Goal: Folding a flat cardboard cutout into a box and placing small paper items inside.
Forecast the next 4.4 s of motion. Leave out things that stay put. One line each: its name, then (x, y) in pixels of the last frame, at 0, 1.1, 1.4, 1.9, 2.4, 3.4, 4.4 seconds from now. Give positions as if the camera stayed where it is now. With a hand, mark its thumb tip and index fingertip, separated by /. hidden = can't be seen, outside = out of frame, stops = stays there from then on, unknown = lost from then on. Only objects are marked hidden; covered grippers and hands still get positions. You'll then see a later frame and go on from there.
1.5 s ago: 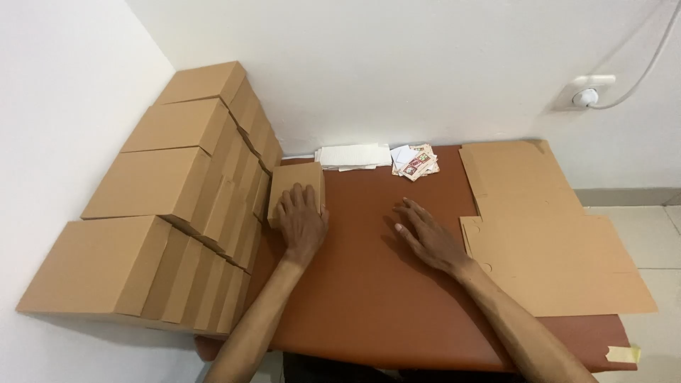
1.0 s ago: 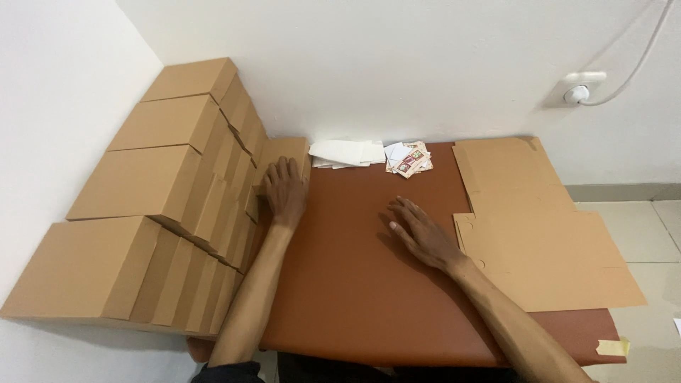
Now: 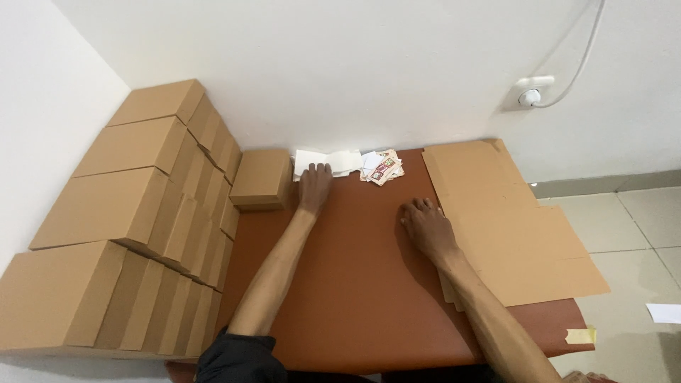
foldable cardboard box cutout: (498, 223) (496, 230) (498, 228) (523, 196) (567, 248) (349, 216) (340, 221)
left hand: (324, 173)/(325, 176) (349, 231)/(350, 212) (349, 232)/(350, 213) (347, 233)/(348, 212) (328, 220)/(340, 203) (313, 209)/(312, 224) (329, 243)/(325, 200)
right hand: (403, 220)/(404, 209) (498, 316)/(483, 265) (500, 296)/(488, 270) (578, 174)/(552, 186) (582, 72)/(570, 68) (394, 197)/(394, 175) (381, 267)/(378, 251)

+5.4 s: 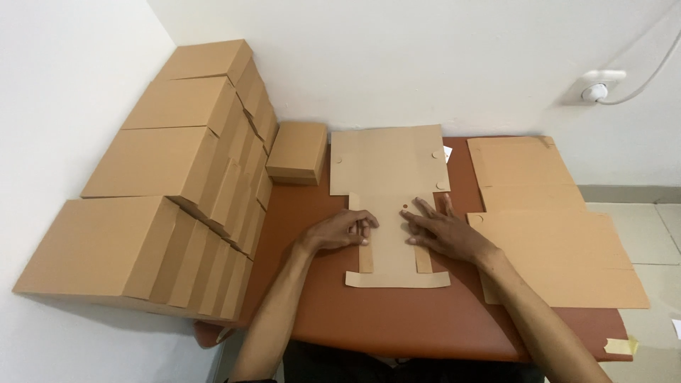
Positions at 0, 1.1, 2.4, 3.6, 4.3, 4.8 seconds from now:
left hand: (367, 245)/(375, 228) (363, 249)/(366, 225) (375, 279)/(369, 260) (377, 289)/(373, 262) (377, 232)/(362, 200) (383, 229)/(383, 208)
right hand: (411, 243)/(410, 225) (434, 254)/(434, 241) (427, 264)/(410, 242) (439, 289)/(425, 248) (427, 222)/(428, 192) (427, 214)/(417, 209)

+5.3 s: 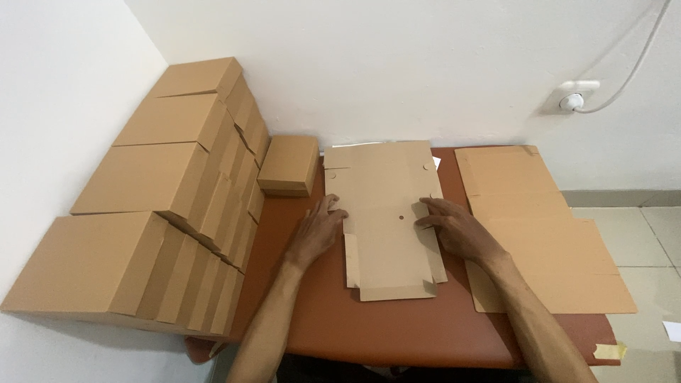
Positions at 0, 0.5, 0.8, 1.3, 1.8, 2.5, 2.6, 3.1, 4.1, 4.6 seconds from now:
foldable cardboard box cutout: (385, 215) (383, 215) (397, 204) (389, 230) (394, 227) (394, 244) (392, 244) (387, 246) (406, 238) (413, 277)
left hand: (330, 232)/(346, 219) (347, 227)/(351, 224) (353, 224)/(356, 223) (356, 233)/(345, 213) (356, 229)/(351, 220) (394, 273)/(384, 235) (393, 274)/(382, 225) (391, 249)/(381, 217) (428, 313)/(396, 251) (350, 275)/(374, 278)
right hand: (441, 227)/(421, 227) (429, 241)/(418, 233) (440, 218)/(442, 223) (421, 219)/(429, 203) (422, 233)/(421, 210) (409, 234)/(407, 219) (406, 231)/(408, 208) (401, 227)/(412, 197) (464, 217)/(462, 202) (495, 314)/(498, 290)

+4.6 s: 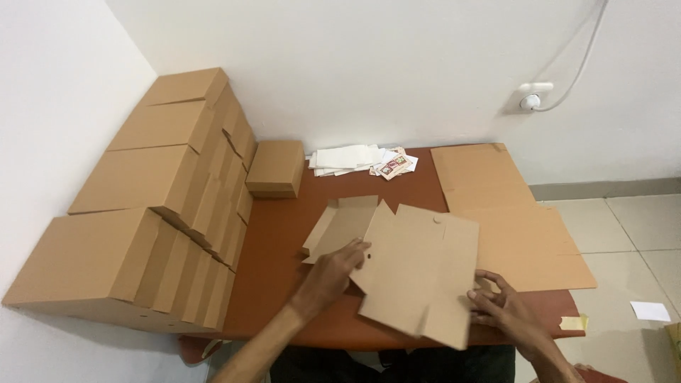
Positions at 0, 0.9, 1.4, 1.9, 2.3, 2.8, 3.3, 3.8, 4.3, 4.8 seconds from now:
foldable cardboard box cutout: (396, 263) (371, 245) (368, 245) (361, 246) (357, 245) (365, 246) (362, 251) (355, 253) stops
left hand: (337, 264)/(359, 265) (314, 238)/(332, 226) (344, 315)/(336, 288) (358, 335)/(342, 306) (395, 340)/(377, 307) (387, 344)/(361, 319) (339, 278)/(313, 251) (322, 261)/(314, 247) (319, 247)/(317, 240) (341, 293)/(344, 275)
right hand: (471, 292)/(473, 272) (444, 255)/(453, 227) (443, 267)/(436, 256) (423, 282)/(424, 277) (417, 303)/(415, 292) (404, 310)/(407, 293) (401, 245)/(403, 229) (385, 251)/(391, 235) (400, 243)/(397, 233) (382, 283)/(377, 263)

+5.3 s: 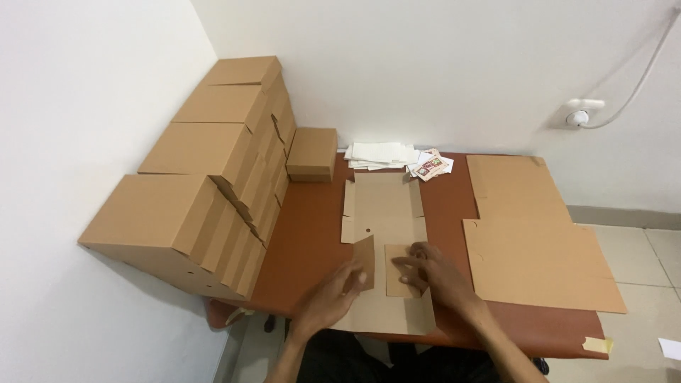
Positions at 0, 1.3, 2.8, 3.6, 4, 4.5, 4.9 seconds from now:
foldable cardboard box cutout: (385, 251) (417, 246) (447, 248) (447, 247) (447, 246) (447, 247) (441, 250)
left hand: (366, 275)/(369, 269) (343, 260)/(332, 223) (386, 269)/(391, 269) (387, 274)/(391, 272) (392, 283)/(393, 274) (383, 279)/(385, 275) (407, 287)/(412, 282)
right hand: (402, 277)/(395, 262) (469, 247)/(471, 235) (394, 280)/(392, 278) (392, 279)/(391, 277) (397, 277)/(395, 277) (410, 284)/(413, 260) (451, 305)/(443, 292)

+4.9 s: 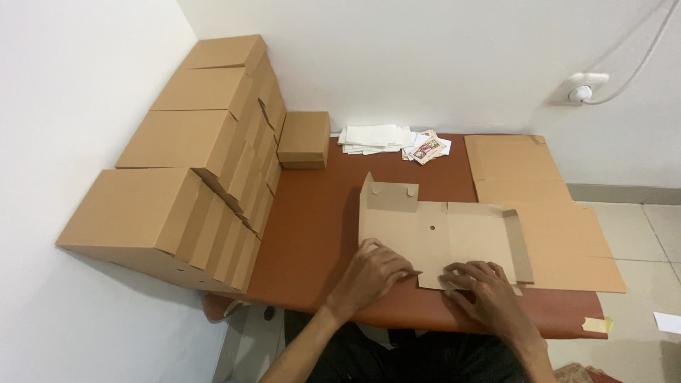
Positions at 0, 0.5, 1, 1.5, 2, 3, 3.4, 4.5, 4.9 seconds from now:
foldable cardboard box cutout: (439, 236) (433, 224) (416, 223) (415, 222) (414, 221) stops
left hand: (405, 275)/(410, 270) (405, 271)/(409, 272) (417, 268)/(408, 273) (410, 269)/(402, 275) (406, 264)/(401, 272) (405, 260)/(402, 265) (404, 258)/(398, 269) (398, 256)/(402, 263) (408, 266)/(399, 247)
right hand: (449, 290)/(442, 277) (447, 256)/(450, 255) (414, 256)/(411, 253) (420, 238)/(421, 267) (418, 249)/(415, 265) (416, 269)/(406, 250) (413, 271)/(412, 259) (414, 255)/(410, 257) (417, 255)/(410, 263)

